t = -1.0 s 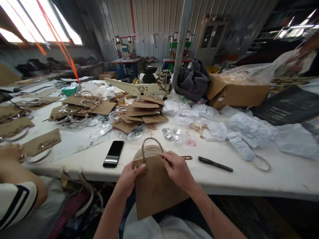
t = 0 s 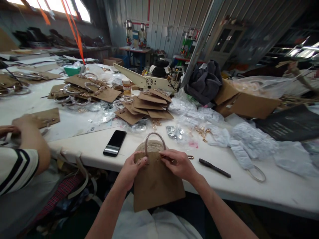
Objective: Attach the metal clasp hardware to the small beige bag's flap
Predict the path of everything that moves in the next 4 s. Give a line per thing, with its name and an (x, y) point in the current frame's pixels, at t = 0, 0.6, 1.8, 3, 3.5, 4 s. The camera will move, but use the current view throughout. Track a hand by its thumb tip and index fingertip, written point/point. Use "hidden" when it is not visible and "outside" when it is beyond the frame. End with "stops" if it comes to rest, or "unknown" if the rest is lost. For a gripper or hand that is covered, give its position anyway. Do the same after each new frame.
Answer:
right hand: (165, 159)/(159, 153) (162, 160)/(157, 159) (161, 161)/(156, 162) (158, 165)/(156, 166) unknown

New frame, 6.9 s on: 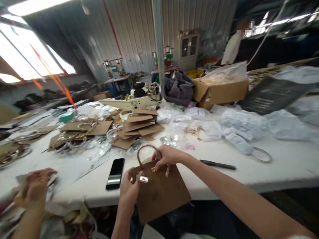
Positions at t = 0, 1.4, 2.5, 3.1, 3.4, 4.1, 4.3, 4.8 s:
beige bag panel with handle: (159, 189) (158, 171) (175, 204) (168, 202) (166, 209) (164, 216) (168, 209) (165, 213)
left hand: (143, 172)/(136, 169) (150, 191)/(143, 163) (143, 212)/(153, 173) (147, 205)/(151, 194) (142, 206)/(149, 197) (144, 208)/(150, 195) (143, 206)/(147, 190) (143, 201)/(143, 191)
right hand: (153, 171)/(151, 163) (148, 193)/(144, 171) (198, 170)/(197, 159) (179, 171)/(178, 166) (176, 176)/(175, 171) (174, 182)/(173, 179) (174, 180)/(173, 176) (173, 180)/(172, 177)

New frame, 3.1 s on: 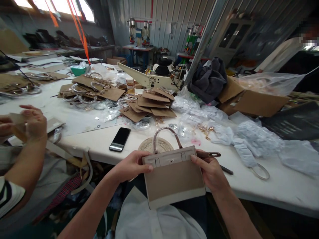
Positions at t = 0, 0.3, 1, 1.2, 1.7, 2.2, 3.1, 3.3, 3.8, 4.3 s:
beige bag panel with handle: (173, 177) (170, 181) (165, 186) (168, 182) (165, 184) (158, 168) (158, 168) stops
left hand: (156, 172)/(158, 165) (151, 172)/(154, 167) (149, 174)/(153, 166) (148, 172)/(151, 161) (149, 168)/(147, 161) (147, 153)/(146, 148) (141, 150)/(143, 147) (140, 150)/(142, 147) (141, 151)/(142, 147) (143, 151)/(143, 146)
right hand: (192, 156)/(190, 152) (187, 159)/(184, 155) (183, 164)/(179, 161) (182, 162)/(179, 159) (180, 162)/(177, 159) (170, 149)/(170, 146) (168, 149)/(169, 143) (168, 148)/(169, 143) (172, 157)/(170, 146) (162, 156)/(157, 151)

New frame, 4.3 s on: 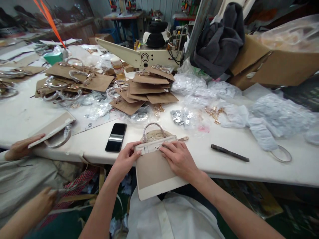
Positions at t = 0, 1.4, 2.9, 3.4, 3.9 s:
right hand: (164, 154)/(158, 148) (185, 145)/(181, 141) unknown

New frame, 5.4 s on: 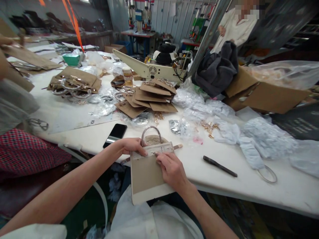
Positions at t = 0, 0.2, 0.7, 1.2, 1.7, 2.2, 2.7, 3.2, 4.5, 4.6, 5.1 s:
left hand: (148, 156)/(150, 154) (149, 157)/(150, 154) (149, 157)/(150, 155) (148, 159)/(151, 156) (148, 159)/(150, 155) (147, 159)/(150, 155) (148, 158)/(151, 155) (149, 158)/(150, 155) (153, 159)/(153, 155) stops
right hand: (161, 159)/(156, 161) (162, 159)/(156, 162) (165, 155)/(162, 154) (159, 153)/(154, 153) (158, 152)/(153, 153) (159, 154)/(152, 152) (158, 154)/(152, 150) (158, 152)/(153, 153) (160, 158)/(151, 155) (160, 158)/(151, 155) (207, 160)/(210, 156)

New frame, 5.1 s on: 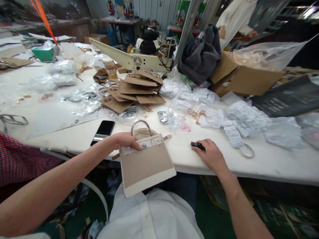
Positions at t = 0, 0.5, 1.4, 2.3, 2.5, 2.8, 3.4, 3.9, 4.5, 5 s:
black rod-shaped metal tool: (203, 147) (184, 139) (158, 137) (152, 142) (152, 143) (152, 142) (152, 141) (153, 143) (151, 145) (154, 141)
right hand: (194, 146)/(197, 142) (185, 135)/(183, 134) (153, 130)/(155, 137) (150, 132)/(155, 148) (150, 132)/(155, 147) (149, 133)/(155, 147) (150, 129)/(155, 145) (151, 133)/(155, 147) (146, 134)/(152, 148) (156, 127)/(158, 142)

